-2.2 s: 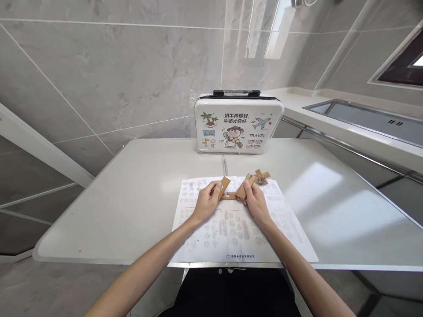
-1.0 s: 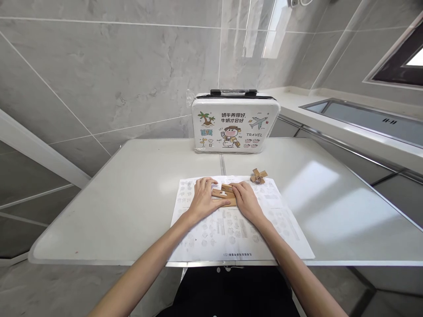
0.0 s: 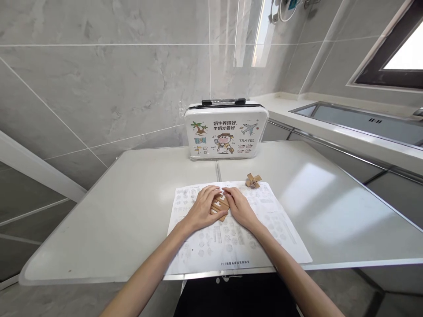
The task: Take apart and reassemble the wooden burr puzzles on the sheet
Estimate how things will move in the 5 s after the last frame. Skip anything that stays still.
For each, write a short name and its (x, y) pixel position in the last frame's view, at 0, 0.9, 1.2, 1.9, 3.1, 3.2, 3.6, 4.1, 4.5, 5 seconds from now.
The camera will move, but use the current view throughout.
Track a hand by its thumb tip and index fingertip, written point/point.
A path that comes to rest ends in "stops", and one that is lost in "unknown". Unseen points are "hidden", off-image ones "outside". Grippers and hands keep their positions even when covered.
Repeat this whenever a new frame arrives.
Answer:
dark brown wooden burr puzzle: (219, 204) (191, 188) (190, 187) (181, 191) stops
light wooden burr puzzle: (253, 180) (253, 180) (253, 180) (251, 180) (217, 197) (216, 198) (217, 201) (218, 201) (218, 198) (214, 194)
left hand: (227, 213)/(225, 193) (201, 193)/(191, 182) (201, 192)/(189, 181) (217, 205)/(221, 199) (222, 207)/(222, 193) (220, 208)/(222, 193) (222, 212)/(223, 198) (225, 213)/(220, 196) (223, 204)/(217, 191) (218, 197)/(213, 187)
right hand: (228, 194)/(221, 190) (233, 192)/(229, 189) (233, 190)/(229, 189) (240, 184)/(251, 179) (226, 198)/(221, 196) (223, 202)/(218, 204) (219, 209)/(218, 212) (221, 206)/(219, 201) (220, 205)/(218, 195) (221, 200)/(221, 196)

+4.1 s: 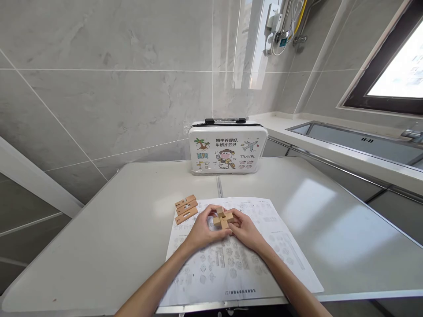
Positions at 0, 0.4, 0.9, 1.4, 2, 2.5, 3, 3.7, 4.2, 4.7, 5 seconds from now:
light wooden burr puzzle: (223, 218) (223, 215) (218, 211) (222, 213) (222, 213) (224, 213) (222, 215) (220, 226) (216, 224) (207, 222) (203, 223)
left hand: (231, 233)/(225, 213) (228, 222)/(222, 208) (223, 214)/(218, 204) (228, 223)/(222, 204) (228, 224)/(222, 205) (223, 225)/(213, 212) (225, 226)/(218, 211) (230, 236)/(226, 213) (218, 222)/(221, 218) (206, 218)/(210, 217) (203, 219)/(209, 216)
right hand: (226, 225)/(224, 219) (225, 224)/(223, 212) (226, 218)/(226, 213) (226, 220)/(224, 210) (228, 216)/(224, 212) (237, 207)/(237, 209) (233, 211)/(235, 213) (226, 219)/(224, 219) (228, 218)/(225, 213) stops

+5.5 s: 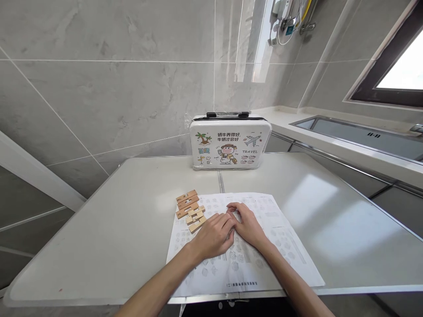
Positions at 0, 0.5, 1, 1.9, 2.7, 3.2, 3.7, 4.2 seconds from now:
dark brown wooden burr puzzle: (187, 203) (187, 203) (187, 203) (187, 203) (187, 203) (193, 199) (191, 200) (195, 197)
left hand: (231, 232)/(237, 231) (230, 234)/(234, 233) (230, 233)/(234, 232) (230, 234)/(235, 231) (231, 235)/(236, 233) (191, 202)/(190, 200) (189, 207)/(185, 202) (188, 203)/(186, 199)
right hand: (231, 213)/(227, 210) (230, 212)/(227, 211) (229, 213)/(227, 211) (245, 200)/(242, 202) (249, 203)/(246, 203) stops

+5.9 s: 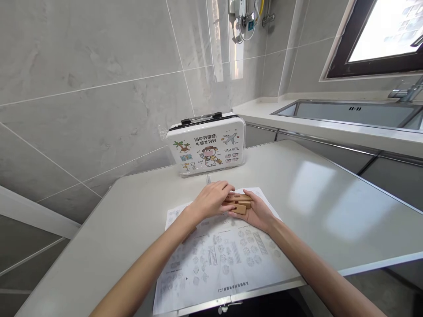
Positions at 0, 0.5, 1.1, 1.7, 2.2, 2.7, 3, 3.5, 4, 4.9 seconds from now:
dark brown wooden burr puzzle: (239, 203) (239, 200) (237, 200) (234, 195) (224, 200) (226, 201) (226, 205) stops
left hand: (232, 204)/(234, 195) (232, 202)/(227, 196) (233, 209)/(232, 203) (215, 196)/(214, 199) (219, 199)/(220, 190) (223, 202)/(221, 190) (218, 200)/(219, 189) (223, 204)/(225, 193) (226, 207)/(230, 197) (226, 210)/(232, 201)
right hand: (241, 191)/(230, 194) (243, 188)/(236, 193) (241, 188)/(232, 195) (245, 186)/(241, 192) (233, 196)/(232, 203) (233, 196)/(229, 203) (229, 201)/(226, 212) (229, 202)/(228, 213) (228, 203)/(230, 222) (226, 207)/(229, 224)

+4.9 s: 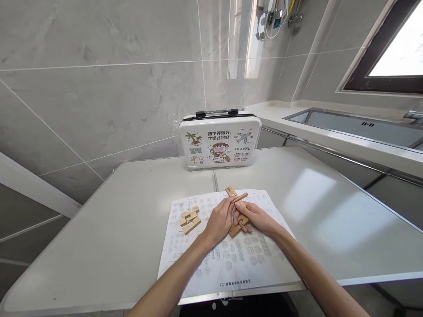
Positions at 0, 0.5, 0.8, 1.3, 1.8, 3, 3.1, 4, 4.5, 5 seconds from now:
dark brown wooden burr puzzle: (235, 203) (227, 191) (229, 193) (236, 199) (236, 200) (234, 200) (235, 199) (237, 204) (245, 188) (253, 186)
left hand: (235, 206)/(241, 197) (221, 193)/(222, 188) (222, 197)/(226, 193) (230, 205)/(237, 200) (230, 207)/(237, 201) (235, 207)/(233, 189) (237, 207)/(233, 188) (242, 210)/(232, 193) (240, 206)/(230, 189) (239, 206)/(236, 199)
right hand: (236, 203)/(236, 220) (247, 200)/(239, 191) (250, 195)/(247, 190) (249, 194)/(244, 195) (247, 196)/(241, 196) (238, 204)/(238, 205) (240, 203)/(237, 203) (241, 201)/(242, 202) (250, 192)/(251, 193) (255, 189)/(261, 191)

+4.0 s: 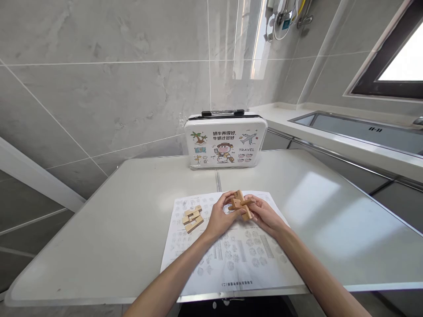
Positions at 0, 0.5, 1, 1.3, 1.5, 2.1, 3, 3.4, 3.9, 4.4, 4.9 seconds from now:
dark brown wooden burr puzzle: (241, 204) (249, 189) (257, 186) (262, 188) stops
light wooden burr puzzle: (193, 219) (193, 219) (193, 219) (193, 219) (193, 219) (193, 219) (206, 226) (209, 221) (211, 211) (203, 197) (208, 197)
left hand: (246, 210)/(236, 193) (244, 206)/(234, 189) (243, 206)/(239, 199) (242, 206)/(240, 200) (243, 206)/(240, 201) (225, 218)/(227, 208) (204, 247)/(204, 206) (205, 229)/(200, 210) (202, 203)/(197, 208) (195, 195)/(199, 192) (202, 198)/(206, 194)
right hand: (245, 201)/(245, 203) (254, 192)/(255, 193) (259, 190)/(264, 192) (264, 189)/(268, 193) (268, 188)/(271, 195) (245, 198)/(250, 206) (239, 205)/(246, 211) (231, 214)/(233, 215) (214, 222)/(214, 212) (213, 202)/(213, 200) (214, 200)/(209, 200)

